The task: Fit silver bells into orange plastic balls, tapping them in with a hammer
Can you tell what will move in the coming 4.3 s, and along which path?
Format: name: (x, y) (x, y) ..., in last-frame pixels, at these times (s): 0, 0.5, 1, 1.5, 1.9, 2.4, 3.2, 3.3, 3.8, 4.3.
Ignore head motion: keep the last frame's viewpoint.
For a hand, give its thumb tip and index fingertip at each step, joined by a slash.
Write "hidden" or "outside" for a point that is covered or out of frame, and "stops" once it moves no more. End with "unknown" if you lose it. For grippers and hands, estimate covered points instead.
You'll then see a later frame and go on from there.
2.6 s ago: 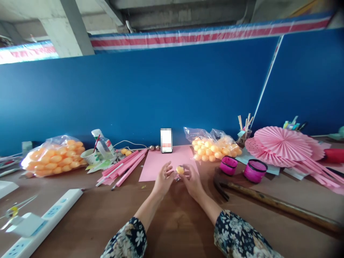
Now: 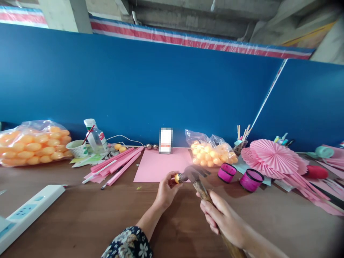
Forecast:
left hand: (183, 183)/(179, 172) (182, 181)/(180, 172) (179, 177)/(180, 171) (178, 176)/(180, 172) (178, 176)/(180, 170) (178, 176)/(179, 169) (179, 176)/(181, 172) (178, 176)/(180, 170) stops
right hand: (203, 199)/(199, 198) (202, 198)/(197, 197) (204, 194)/(199, 190) (203, 193)/(197, 189) (203, 195)/(198, 192) (204, 193)/(199, 189) (205, 194)/(199, 192) stops

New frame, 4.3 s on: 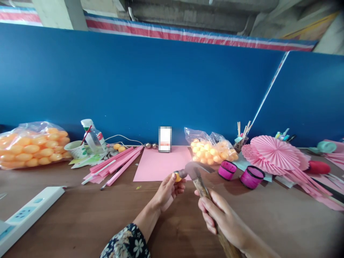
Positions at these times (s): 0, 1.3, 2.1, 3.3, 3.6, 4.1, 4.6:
claw hammer with wooden handle: (209, 201) (251, 214) (259, 210) (255, 206) stops
orange plastic ball with silver cap: (177, 176) (171, 174) (172, 174) (158, 171) (159, 170) (160, 171) (165, 172)
left hand: (174, 173)/(181, 175) (170, 171)/(176, 175) (169, 171)/(175, 175) (156, 168)/(161, 169) (156, 168)/(161, 169) (158, 168)/(163, 170) (165, 170)/(167, 169)
right hand: (203, 195)/(197, 193) (238, 206)/(233, 198) (239, 199)/(234, 192) (177, 174)/(172, 173) (175, 175)/(174, 177) (177, 172)/(174, 173) (180, 177)/(178, 178)

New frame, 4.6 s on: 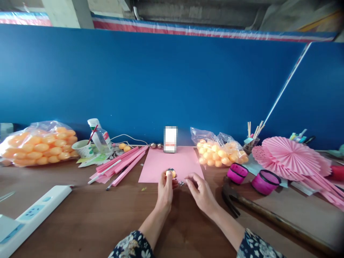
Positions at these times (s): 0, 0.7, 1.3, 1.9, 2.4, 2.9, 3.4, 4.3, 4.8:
orange plastic ball with silver cap: (171, 174) (181, 175) stops
silver bell piece: (182, 184) (185, 181) (184, 173) stops
left hand: (171, 172)/(173, 171) (182, 177)/(180, 169) (182, 177)/(181, 169) (185, 180)/(183, 169) stops

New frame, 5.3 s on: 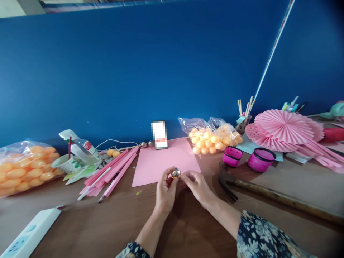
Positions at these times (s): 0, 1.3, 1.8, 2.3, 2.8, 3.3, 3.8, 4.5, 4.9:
orange plastic ball with silver cap: (175, 174) (175, 175) (176, 175) (177, 175) (176, 176) (176, 176) (167, 173) stops
silver bell piece: (176, 172) (176, 173) (177, 173) (177, 172) (176, 173) (177, 173) (177, 178) stops
left hand: (178, 177)/(175, 168) (178, 177)/(176, 168) (179, 177)/(175, 168) (176, 176)/(175, 167) (176, 175)/(175, 168) (175, 175)/(175, 168) (164, 170)/(164, 165) (163, 172)/(163, 164) (158, 171)/(168, 166)
right hand: (182, 175)/(182, 180) (182, 174)/(181, 180) (181, 174)/(181, 179) (182, 174)/(180, 170) (183, 179)/(177, 171) (182, 180)/(178, 171) (184, 174)/(181, 168) (183, 178)/(182, 181) (184, 178)/(184, 182)

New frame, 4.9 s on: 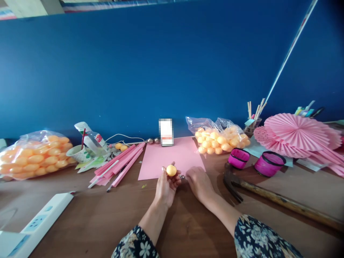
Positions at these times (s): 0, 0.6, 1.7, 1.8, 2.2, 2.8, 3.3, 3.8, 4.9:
orange plastic ball with silver cap: (171, 170) (173, 172) (179, 172) (178, 172) (178, 172) (179, 172) stops
silver bell piece: (183, 177) (183, 176) (180, 169) (179, 169) (179, 168) (179, 169) stops
left hand: (165, 167)/(174, 163) (167, 166)/(176, 166) (178, 170)/(178, 164) (178, 170)/(177, 163) (176, 169)/(177, 162) (175, 170)/(177, 162) (179, 171)/(179, 163) stops
right hand: (189, 175)/(188, 179) (190, 175)/(189, 178) (189, 173)/(186, 173) stops

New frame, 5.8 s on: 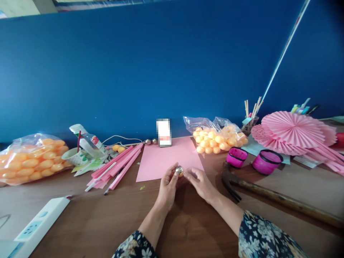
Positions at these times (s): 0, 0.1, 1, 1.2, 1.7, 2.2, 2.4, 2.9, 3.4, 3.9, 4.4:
right hand: (186, 173)/(183, 175) (186, 173)/(183, 176) (185, 173)/(183, 178) (185, 174)/(183, 179) (185, 174)/(183, 178) (185, 174)/(184, 179) (185, 174)/(184, 179) (185, 174)/(184, 179) (185, 174)/(184, 178) (186, 172)/(185, 174) (183, 179)/(181, 173)

